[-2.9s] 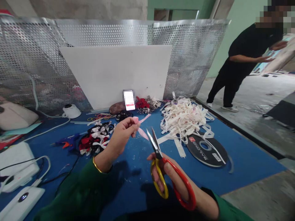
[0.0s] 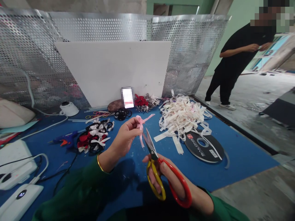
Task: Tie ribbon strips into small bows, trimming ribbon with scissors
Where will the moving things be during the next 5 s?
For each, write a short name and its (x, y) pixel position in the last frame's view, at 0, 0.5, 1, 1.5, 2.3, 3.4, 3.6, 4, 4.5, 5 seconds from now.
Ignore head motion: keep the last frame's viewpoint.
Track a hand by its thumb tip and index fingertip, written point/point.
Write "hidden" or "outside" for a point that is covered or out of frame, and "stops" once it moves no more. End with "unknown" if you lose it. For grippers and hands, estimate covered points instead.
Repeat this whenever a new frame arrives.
pink ribbon bow: (141, 123) (142, 122) (141, 122) (142, 123) (145, 125) (146, 127) (146, 128) (140, 126) (135, 122) (139, 122)
scissors with red and yellow handles: (157, 161) (156, 158) (156, 156) (158, 157) (158, 156) (159, 158) (159, 159) (183, 153) (224, 147) (207, 139)
left hand: (144, 131)/(140, 125) (146, 130)/(142, 126) (146, 130)/(142, 125) (146, 131)/(142, 125) (150, 133)/(146, 128) (148, 128)/(146, 130) (148, 129)/(146, 131) (144, 125)/(140, 128) (140, 121)/(136, 122) (142, 121)/(140, 127)
right hand: (160, 161)/(146, 162) (160, 160)/(147, 160) (159, 159)/(147, 159) (160, 160)/(147, 160) (159, 160)/(148, 158) (158, 160)/(150, 161) (161, 162)/(150, 162) (187, 156)/(170, 149) (214, 145)/(225, 146) (209, 139)/(215, 142)

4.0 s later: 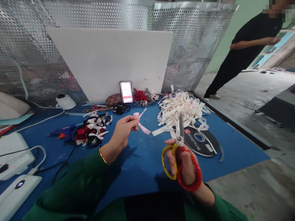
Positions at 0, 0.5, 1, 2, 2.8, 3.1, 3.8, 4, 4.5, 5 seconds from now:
pink ribbon bow: (138, 120) (133, 116) (137, 116) (137, 123) (138, 122) (138, 123) (137, 125) (136, 123) (138, 122) (142, 122)
scissors with red and yellow handles: (180, 146) (219, 142) (203, 134) (202, 132) stops
left hand: (142, 119)/(138, 122) (138, 115)/(134, 116) (140, 115)/(138, 120) (141, 118)/(137, 124) (142, 116)/(138, 124) (142, 117)/(136, 124) (139, 121)/(136, 129) (141, 119)/(136, 127) (141, 118)/(137, 126) (139, 120)/(140, 116)
right hand: (184, 149)/(167, 142) (210, 140)/(221, 141) (205, 134)/(212, 137) (141, 128)/(144, 137) (134, 128)/(138, 138) (135, 126)/(141, 138) (136, 126)/(142, 138) (135, 128)/(142, 139) (143, 119)/(143, 120) (145, 117)/(148, 124)

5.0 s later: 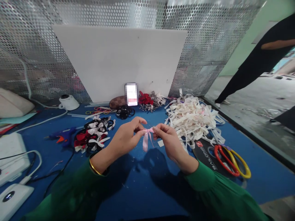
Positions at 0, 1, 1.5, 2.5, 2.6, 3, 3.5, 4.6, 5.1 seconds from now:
pink ribbon bow: (148, 132) (149, 133) (147, 135) (152, 138) (152, 138) (151, 133) (149, 131) (154, 133) (153, 134)
left hand: (145, 130)/(146, 125) (145, 132)/(150, 129) (140, 127)/(143, 120) (151, 131)/(147, 144) (151, 132)/(146, 144) (150, 128)/(149, 136) (148, 127)/(148, 130) (152, 132)/(153, 133) (156, 136)/(151, 139)
right hand: (153, 127)/(155, 135) (148, 133)/(148, 134) (148, 134)/(149, 138) (150, 133)/(152, 140) (150, 135)/(152, 141) (152, 130)/(154, 136) (153, 129)/(152, 131) (157, 126)/(156, 128) (155, 129)/(153, 132)

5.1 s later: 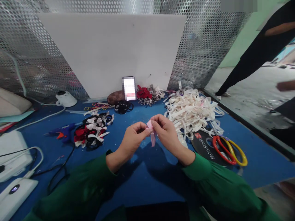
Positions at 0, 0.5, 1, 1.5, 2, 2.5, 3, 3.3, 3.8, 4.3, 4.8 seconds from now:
pink ribbon bow: (151, 127) (145, 125) (149, 125) (145, 124) (145, 127) (145, 126) (142, 126) (142, 127) (143, 127) (142, 125) (146, 131)
left hand: (153, 129)/(149, 132) (147, 123)/(143, 127) (149, 123)/(147, 130) (145, 121)/(142, 124) (148, 123)/(146, 124) (147, 122)/(145, 127) (143, 120)/(142, 123) (145, 121)/(145, 124) (144, 119)/(146, 122) (148, 122)/(147, 126) (155, 130)/(149, 138)
right hand: (152, 122)/(151, 125) (145, 126)/(149, 126) (150, 124)/(152, 128) (148, 122)/(149, 124) (146, 124)/(148, 126) (147, 122)/(150, 128) (147, 125)/(148, 130) (147, 125)/(147, 130) (145, 125)/(147, 130) (146, 122)/(147, 124) (149, 125)/(150, 131)

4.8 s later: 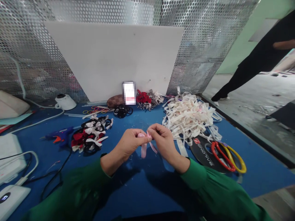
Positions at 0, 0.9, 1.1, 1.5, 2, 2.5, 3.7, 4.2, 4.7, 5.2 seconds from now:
pink ribbon bow: (146, 136) (146, 130) (145, 130) (144, 130) (144, 131) (148, 129) (149, 131) (149, 130) (149, 131) (147, 131)
left hand: (155, 136)/(149, 143) (149, 128)/(147, 134) (148, 127)/(145, 136) (148, 126)/(140, 138) (147, 127)/(141, 138) (141, 121)/(145, 127) (149, 126)/(147, 134) (151, 130)/(145, 137) (150, 132)/(143, 139) (150, 130)/(146, 134)

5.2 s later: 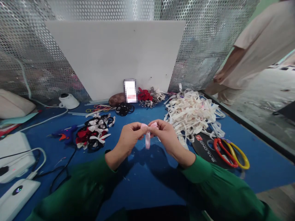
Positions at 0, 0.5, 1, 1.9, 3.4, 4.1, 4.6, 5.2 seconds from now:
left hand: (151, 127)/(148, 131) (151, 127)/(148, 135) (150, 126)/(146, 132) (149, 125)/(146, 131) (145, 123)/(144, 128) (148, 126)/(146, 132) (148, 124)/(145, 133) (145, 126)/(145, 129)
right hand: (147, 127)/(148, 128) (150, 125)/(151, 130) (150, 123)/(148, 128) (141, 131)/(143, 143) (143, 131)/(143, 139) (147, 128)/(150, 132) (147, 130)/(150, 134) (149, 127)/(151, 132)

